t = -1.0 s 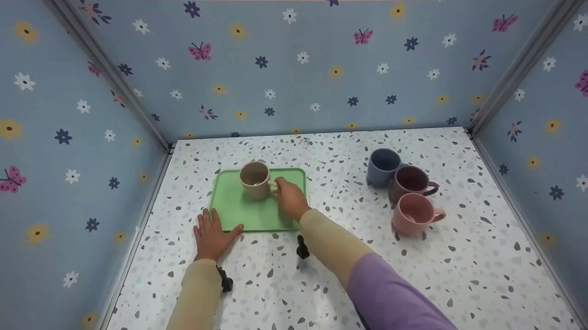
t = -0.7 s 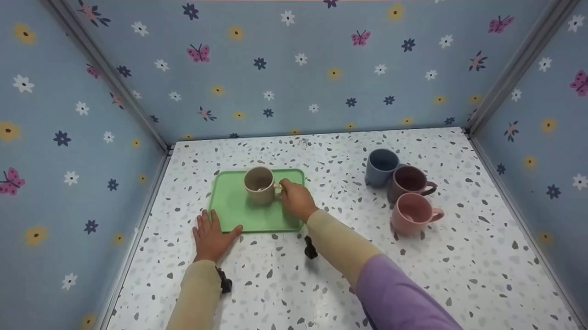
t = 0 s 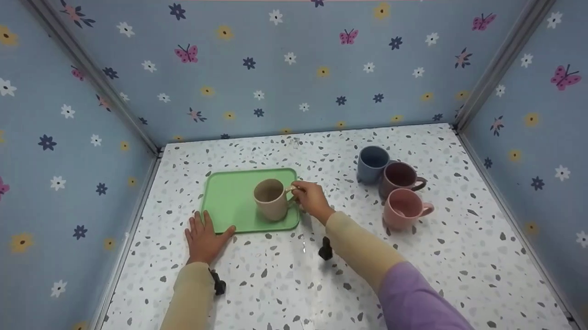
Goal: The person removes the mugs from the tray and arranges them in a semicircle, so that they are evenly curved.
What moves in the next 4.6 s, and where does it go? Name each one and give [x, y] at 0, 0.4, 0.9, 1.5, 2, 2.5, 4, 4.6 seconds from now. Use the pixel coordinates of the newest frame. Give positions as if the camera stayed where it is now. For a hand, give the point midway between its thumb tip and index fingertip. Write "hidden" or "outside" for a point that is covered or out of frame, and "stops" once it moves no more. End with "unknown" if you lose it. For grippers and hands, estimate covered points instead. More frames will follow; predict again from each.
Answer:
beige mug: [271, 199] [294, 203] [324, 206] [354, 220] [368, 229] [377, 231] [379, 224] [378, 224]
right hand: [285, 184] [307, 190] [339, 198] [369, 215] [383, 221] [392, 224] stops

